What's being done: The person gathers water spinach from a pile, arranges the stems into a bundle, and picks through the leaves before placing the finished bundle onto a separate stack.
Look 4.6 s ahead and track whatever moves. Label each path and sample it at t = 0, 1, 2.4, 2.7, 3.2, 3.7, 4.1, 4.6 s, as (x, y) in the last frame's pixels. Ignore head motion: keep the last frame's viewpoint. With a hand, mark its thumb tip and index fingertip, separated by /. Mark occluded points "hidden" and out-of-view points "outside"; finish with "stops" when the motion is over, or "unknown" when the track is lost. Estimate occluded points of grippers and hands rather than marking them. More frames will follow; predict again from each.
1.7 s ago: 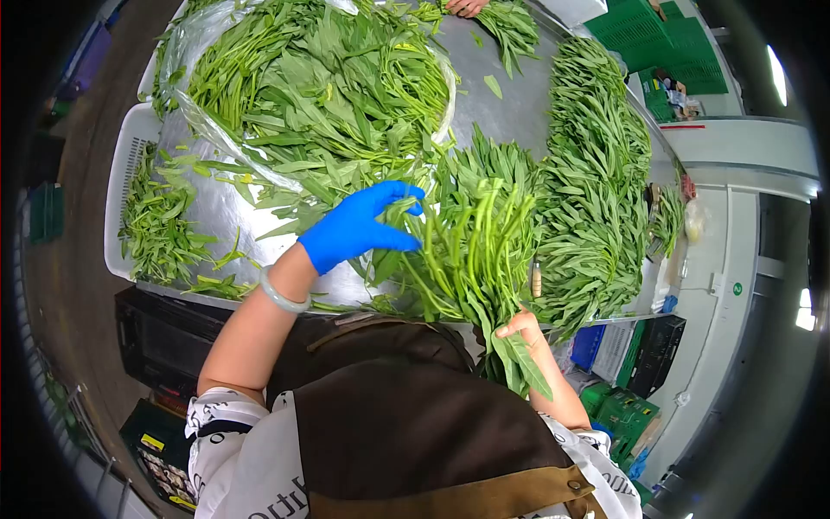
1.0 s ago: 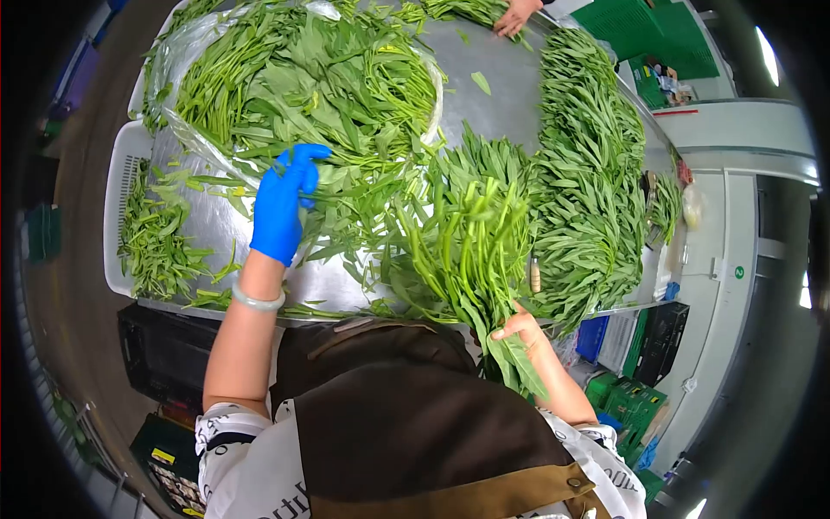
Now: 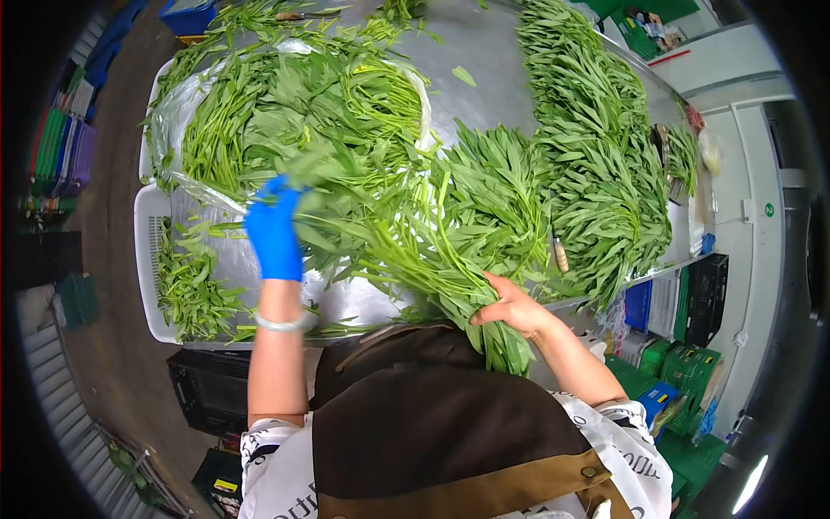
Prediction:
bundle of water spinach: (447, 279) (450, 265) (368, 268) (349, 246) (408, 167) (364, 241) (382, 250) (384, 249)
left hand: (298, 188)/(290, 177) (369, 284)/(375, 245) (376, 256)/(378, 245) (416, 245)/(418, 229) (322, 238)/(338, 233) (340, 237)/(372, 229) (269, 210)/(270, 195) (337, 251)/(343, 231)
right hand: (477, 324)/(455, 279) (467, 314)/(456, 259) (467, 270)/(483, 228) (430, 263)/(433, 228) (453, 219)/(448, 206) (458, 273)/(454, 241) (458, 266)/(464, 241) (451, 263)/(462, 240)

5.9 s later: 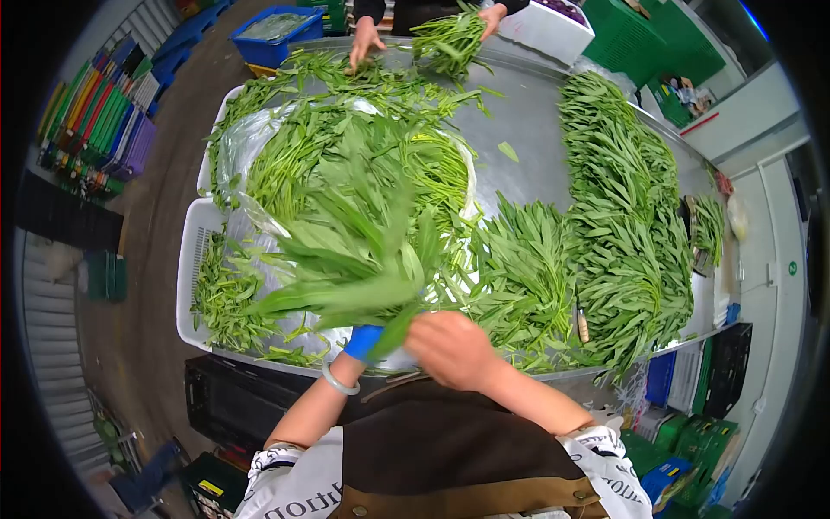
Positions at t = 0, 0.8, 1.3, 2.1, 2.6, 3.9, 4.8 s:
right hand: (418, 356)/(411, 343) (410, 310)/(415, 290) (460, 314)/(455, 295) (426, 295)/(428, 272) (441, 290)/(446, 287) (474, 229)/(477, 219) (481, 295)/(484, 287)

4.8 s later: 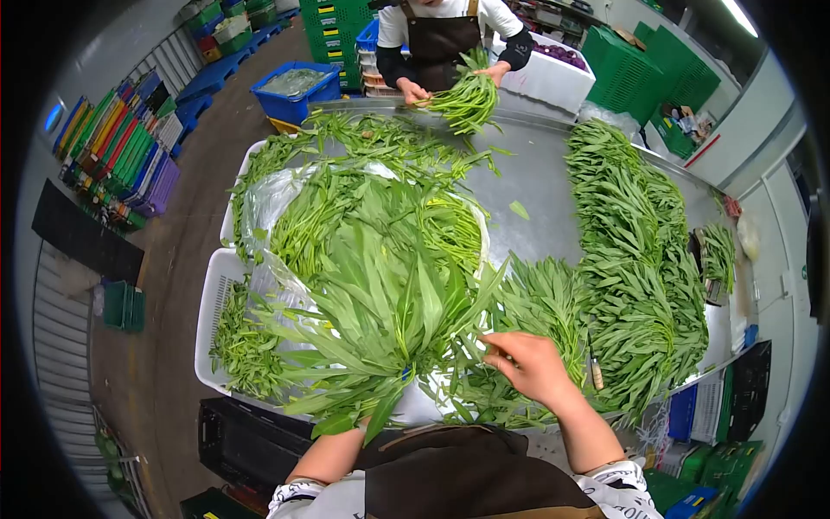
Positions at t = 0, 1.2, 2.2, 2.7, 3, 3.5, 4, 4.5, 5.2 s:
bundle of water spinach: (383, 331) (393, 327) (420, 320) (414, 331) (439, 317) (463, 316) (448, 325) (432, 321) (464, 317)
left hand: (402, 350)/(399, 333) (426, 357)/(416, 334) (427, 369)/(433, 352) (424, 361)/(429, 355) (417, 350)/(418, 347) (433, 400)/(434, 399) (431, 382)/(445, 367) (435, 364)/(442, 338) (445, 381)/(447, 369)
right hand: (490, 353)/(493, 346) (507, 291)/(499, 296) (439, 369)/(435, 355) (424, 380)/(420, 367) (435, 360)/(431, 356) (460, 341)/(458, 339) (451, 383)/(463, 368) (450, 376)/(452, 363) (454, 368)/(456, 357)

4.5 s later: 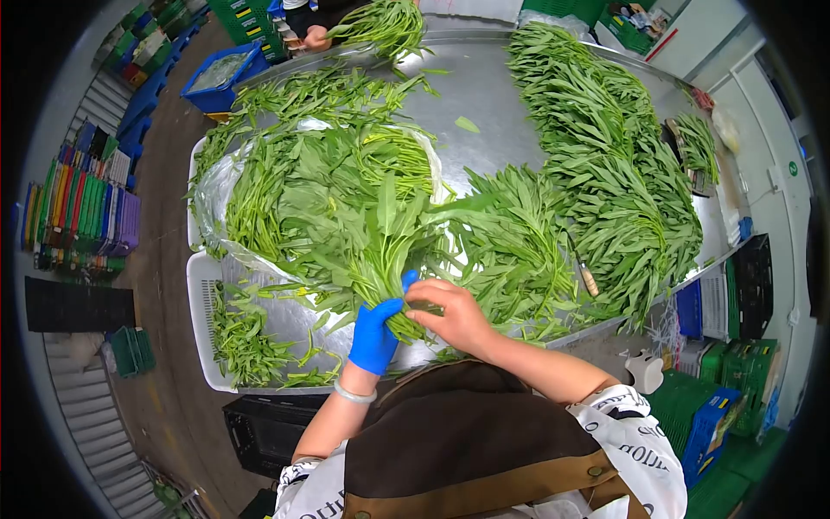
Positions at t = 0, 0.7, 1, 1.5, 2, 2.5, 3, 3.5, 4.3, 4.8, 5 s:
bundle of water spinach: (383, 259) (406, 247) (483, 255) (516, 312) (572, 331) (648, 311) (666, 283) (654, 273) (698, 236) (682, 227) (677, 237)
left hand: (396, 305)/(399, 275) (421, 320)/(421, 306) (458, 337)/(465, 312) (509, 311)/(534, 302) (594, 271)/(624, 281) (663, 252)/(656, 236) (694, 285)/(700, 277) (676, 235)/(673, 228) (611, 262)/(604, 247) (713, 253)/(711, 242) (699, 247)/(698, 239)
right hand: (413, 314)/(412, 300) (418, 305)/(424, 291) (499, 287)/(490, 291) (573, 359)/(579, 342) (609, 372)/(625, 360) (677, 333)/(691, 324) (696, 299)/(708, 287) (685, 290)/(684, 277) (725, 250)/(723, 239) (714, 249)/(711, 240) (712, 256)/(708, 247)

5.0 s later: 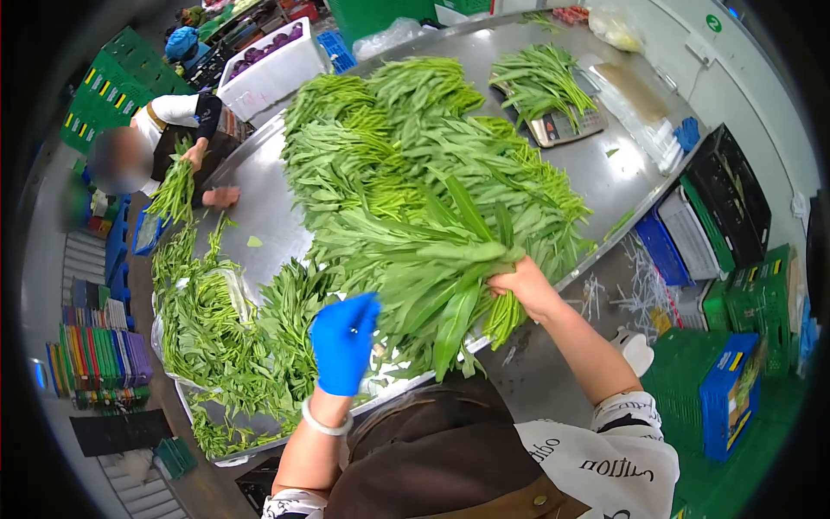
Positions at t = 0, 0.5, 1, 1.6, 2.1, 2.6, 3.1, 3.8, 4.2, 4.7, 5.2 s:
bundle of water spinach: (444, 266) (471, 268) (509, 217) (527, 233) (507, 208) (507, 208) hidden hidden hidden hidden hidden
bunch of water spinach: hidden hidden hidden hidden hidden hidden hidden (195, 320) (195, 319) (199, 326) (208, 348)
left hand: (375, 312)/(371, 300) (248, 339)/(238, 322) (277, 386)/(270, 376) (304, 421)/(296, 412) (303, 433)/(301, 424) (263, 412)/(247, 397) (232, 419)/(229, 412) (225, 397)/(225, 392) (221, 386)/(223, 380) (203, 355)/(215, 350) (220, 381)/(226, 373)
right hand: (489, 280)/(483, 265) (507, 284)/(510, 281) (545, 212)/(533, 180) (559, 196)/(552, 175) (408, 327)/(398, 322) (353, 365)/(355, 361) (259, 389)/(253, 385) (220, 339)/(201, 324) (212, 332)/(208, 314) (214, 336)/(218, 336) (235, 396)/(230, 377)

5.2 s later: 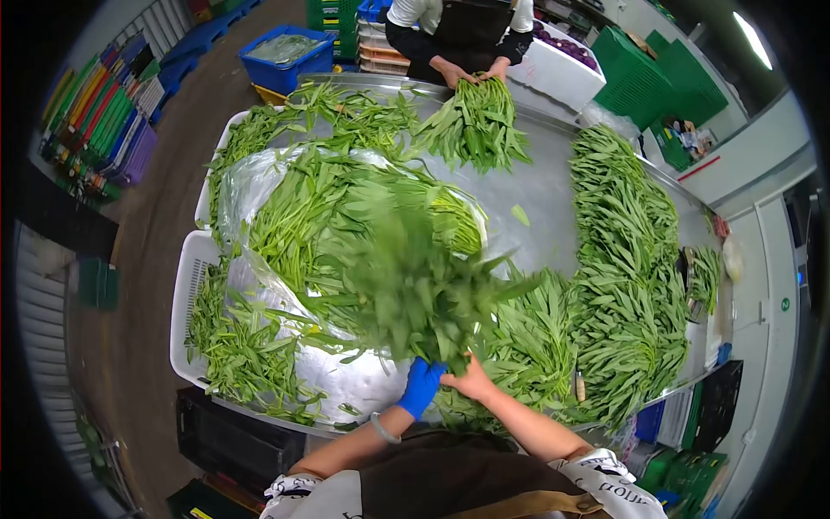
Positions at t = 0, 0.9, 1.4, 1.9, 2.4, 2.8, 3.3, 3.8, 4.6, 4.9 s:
bunch of water spinach: (425, 292) (427, 352) (412, 356) (392, 351) (391, 360) (413, 362) (357, 356) (359, 356) (400, 363) (416, 367)
small bunch of water spinach: hidden hidden (500, 343) (529, 354) (503, 364) (486, 379) (525, 357) stops
left hand: (445, 357)/(444, 345) (443, 398)/(450, 378) (438, 405)/(438, 385) (419, 411)/(415, 395) (419, 391)/(413, 366) (448, 385)/(438, 367) (372, 364)/(354, 334) (408, 384)/(390, 350) (443, 406)/(442, 389) (439, 436)/(449, 413)
right hand: (439, 381)/(442, 351) (479, 381)/(474, 375) (515, 367)/(500, 361) (528, 400)/(528, 383) (517, 410)/(520, 392) (507, 418)/(504, 409) (561, 378)/(567, 353) (504, 372)/(496, 370) (432, 430)/(437, 399) (464, 420)/(467, 392)

